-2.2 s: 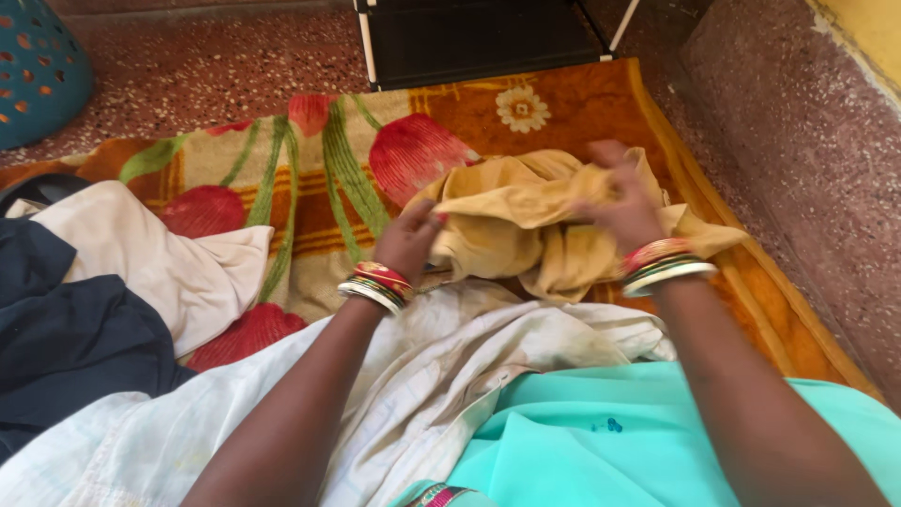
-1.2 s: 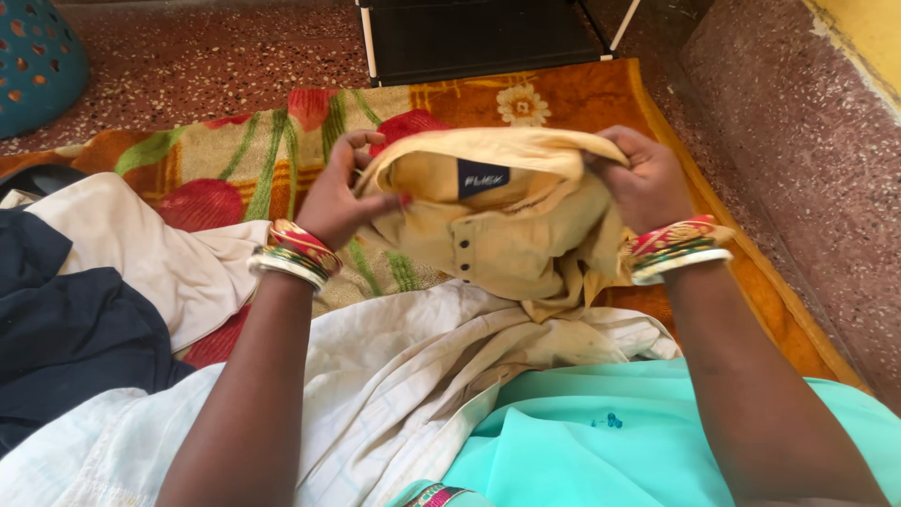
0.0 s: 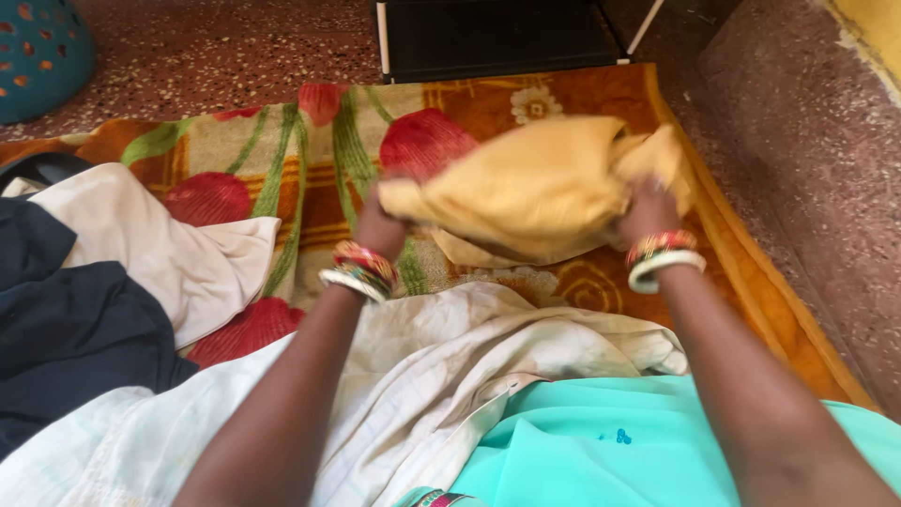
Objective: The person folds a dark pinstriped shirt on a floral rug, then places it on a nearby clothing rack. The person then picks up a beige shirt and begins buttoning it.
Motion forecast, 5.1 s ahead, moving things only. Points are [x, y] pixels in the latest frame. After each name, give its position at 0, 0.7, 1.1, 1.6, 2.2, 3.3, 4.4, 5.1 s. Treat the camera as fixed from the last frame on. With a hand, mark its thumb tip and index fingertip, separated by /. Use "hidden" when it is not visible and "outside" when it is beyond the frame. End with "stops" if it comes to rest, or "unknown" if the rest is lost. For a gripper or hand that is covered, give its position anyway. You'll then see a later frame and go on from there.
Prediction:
beige button-up shirt: [528, 190] [564, 208] [557, 200] [552, 235] [558, 244] [582, 255] [579, 251] [575, 251]
left hand: [417, 197]/[413, 177] [495, 259]/[470, 228] [471, 195]/[502, 214] [433, 226]/[447, 228] [431, 227]/[395, 219] [476, 258]/[471, 255] [480, 265]/[472, 256] [483, 273]/[469, 254]
right hand: [624, 200]/[635, 176] [555, 220]/[537, 199] [623, 56]/[631, 46] [476, 236]/[482, 212] [478, 231]/[481, 226] [493, 254]/[497, 253] [489, 259]/[493, 250] [488, 260]/[483, 263]

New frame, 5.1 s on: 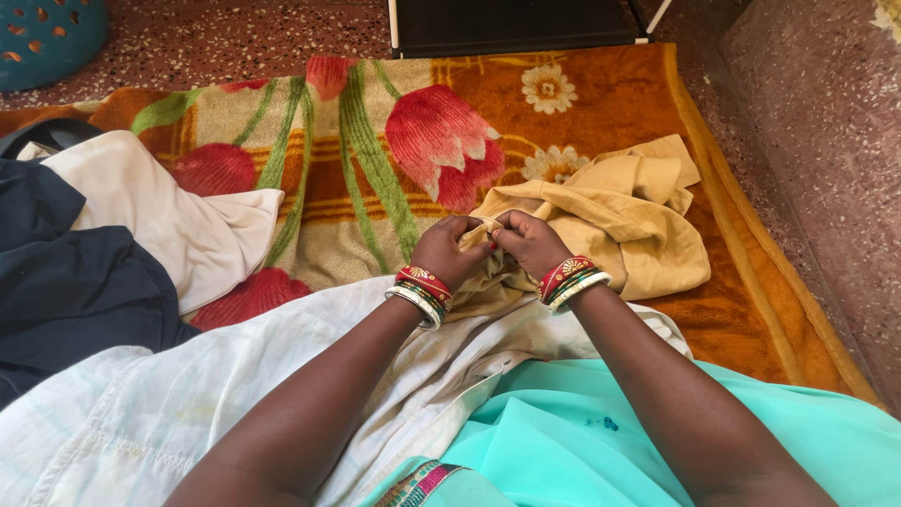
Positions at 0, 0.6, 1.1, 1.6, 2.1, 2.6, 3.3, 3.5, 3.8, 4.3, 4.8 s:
left hand: [488, 244]/[474, 225] [488, 245]/[477, 234] [478, 240]/[478, 228] [479, 243]/[483, 229] [450, 206]/[450, 204] [482, 230]/[479, 238] [484, 234]/[478, 238] [485, 235]/[477, 237] [485, 222]/[474, 218] [490, 231]/[485, 220] [482, 234]/[477, 223]
right hand: [493, 231]/[489, 234] [490, 230]/[489, 235] [492, 225]/[492, 229] [495, 229]/[494, 230] [531, 201]/[529, 201] [492, 227]/[494, 207] [491, 229]/[497, 226] [491, 228]/[498, 225] [499, 217]/[504, 213] [499, 222]/[501, 225] [490, 225]/[494, 224]

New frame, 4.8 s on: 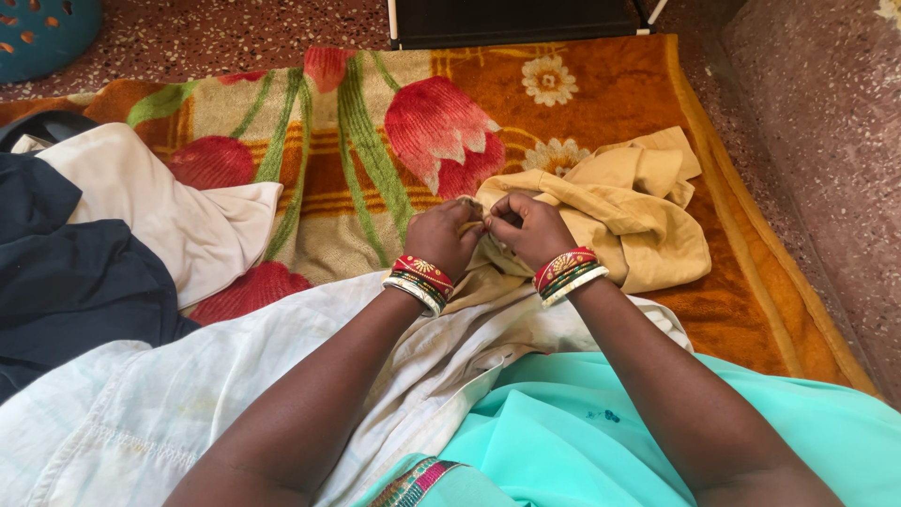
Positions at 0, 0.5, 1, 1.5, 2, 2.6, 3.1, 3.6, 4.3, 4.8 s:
left hand: [482, 230]/[477, 218] [490, 226]/[488, 221] [495, 240]/[488, 228] [480, 215]/[481, 216] [485, 222]/[479, 220] [495, 239]/[478, 227] [503, 235]/[501, 229] [488, 225]/[480, 220] stops
right hand: [490, 220]/[494, 220] [517, 207]/[516, 212] [494, 198]/[494, 198] [490, 213]/[498, 205] [495, 214]/[501, 212] [494, 224]/[495, 228] [516, 205]/[514, 212] [496, 203]/[496, 199] [495, 220]/[499, 215] [497, 216]/[504, 215]

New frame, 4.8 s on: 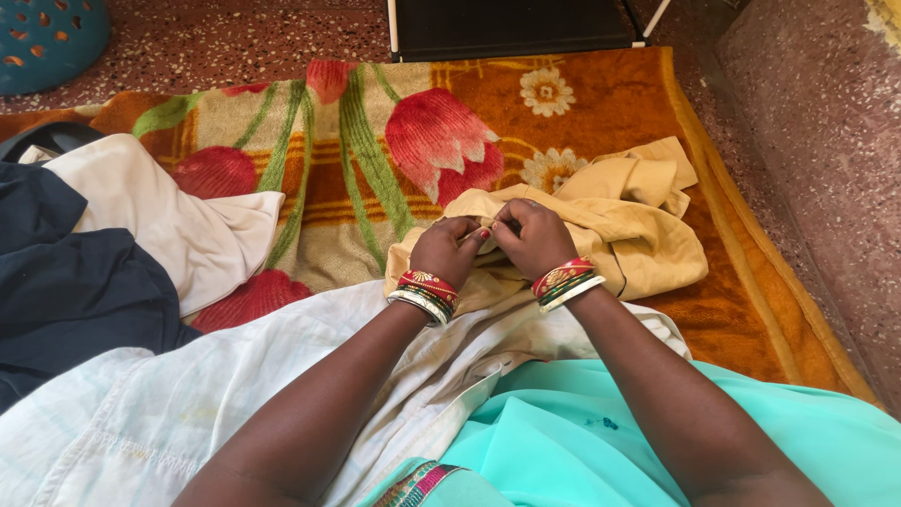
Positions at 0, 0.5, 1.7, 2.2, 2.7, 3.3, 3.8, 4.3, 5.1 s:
right hand: [495, 225]/[503, 224] [496, 235]/[495, 238] [485, 246]/[499, 230] [484, 239]/[495, 224] [499, 238]/[497, 232] [484, 235]/[497, 221] [495, 228]/[499, 226] stops

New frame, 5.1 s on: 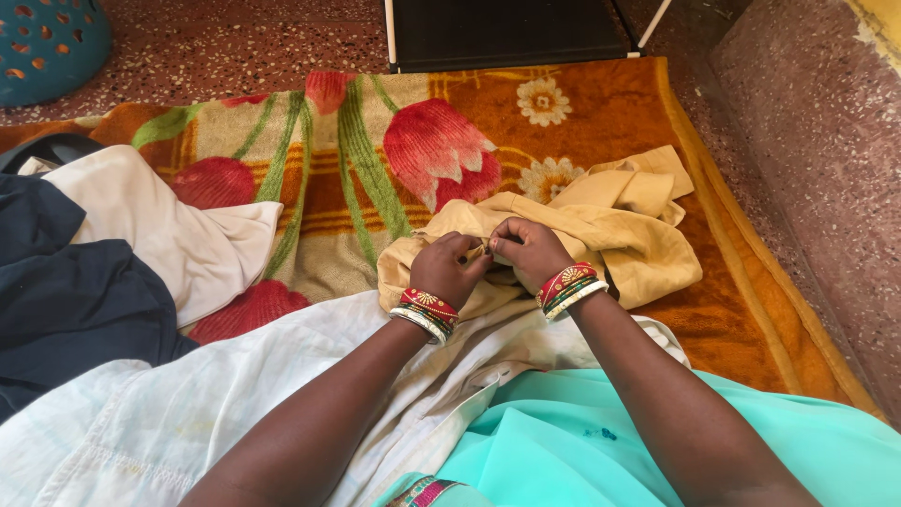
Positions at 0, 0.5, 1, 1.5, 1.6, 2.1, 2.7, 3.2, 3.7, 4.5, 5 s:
beige button-up shirt: [570, 232] [562, 226] [559, 214] [548, 243] [545, 238] [547, 167] [551, 208] [555, 182] [562, 189] [563, 200] [555, 183]
left hand: [489, 259]/[477, 247] [459, 231]/[449, 231] [448, 218]/[453, 223] [483, 272]/[472, 250] [468, 274]/[462, 248] [404, 113]/[393, 96] [464, 206]/[442, 170] [462, 170]/[458, 170] [521, 200]/[518, 194] [449, 211]/[437, 185] [505, 143]/[506, 177]
right hand: [495, 242]/[496, 244] [513, 228]/[524, 211] [648, 159]/[643, 150] [541, 235]/[527, 218] [573, 213]/[564, 199] [702, 155]/[718, 135] [611, 225]/[637, 176] [641, 175]/[651, 162] [574, 226]/[571, 200] [670, 172]/[660, 161] [571, 194]/[567, 168]

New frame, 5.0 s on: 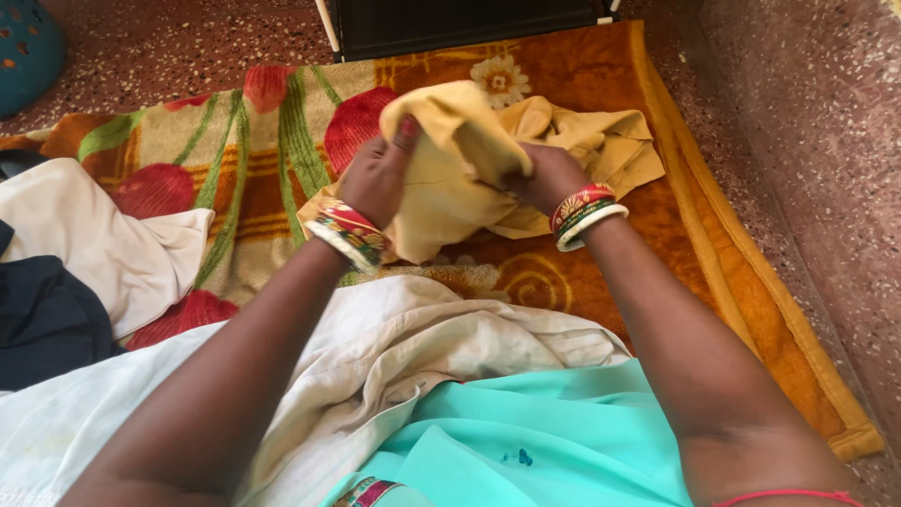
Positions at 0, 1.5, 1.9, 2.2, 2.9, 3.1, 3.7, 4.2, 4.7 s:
beige button-up shirt: [479, 172] [485, 183] [476, 174] [444, 8] [467, 69] [482, 65] [461, 167] [431, 175] [486, 184]
left hand: [410, 130]/[425, 167] [367, 213]/[357, 204] [353, 163]/[359, 152] outside outside/[146, 39] outside [309, 235]/[301, 203] [302, 202]/[330, 205] [366, 244]/[368, 253]
right hand: [500, 183]/[496, 154] [603, 175]/[622, 145] [600, 149]/[601, 127] [685, 36]/[681, 9] outside outside [484, 259]/[474, 214] [526, 137]/[531, 143] [452, 244]/[439, 213]

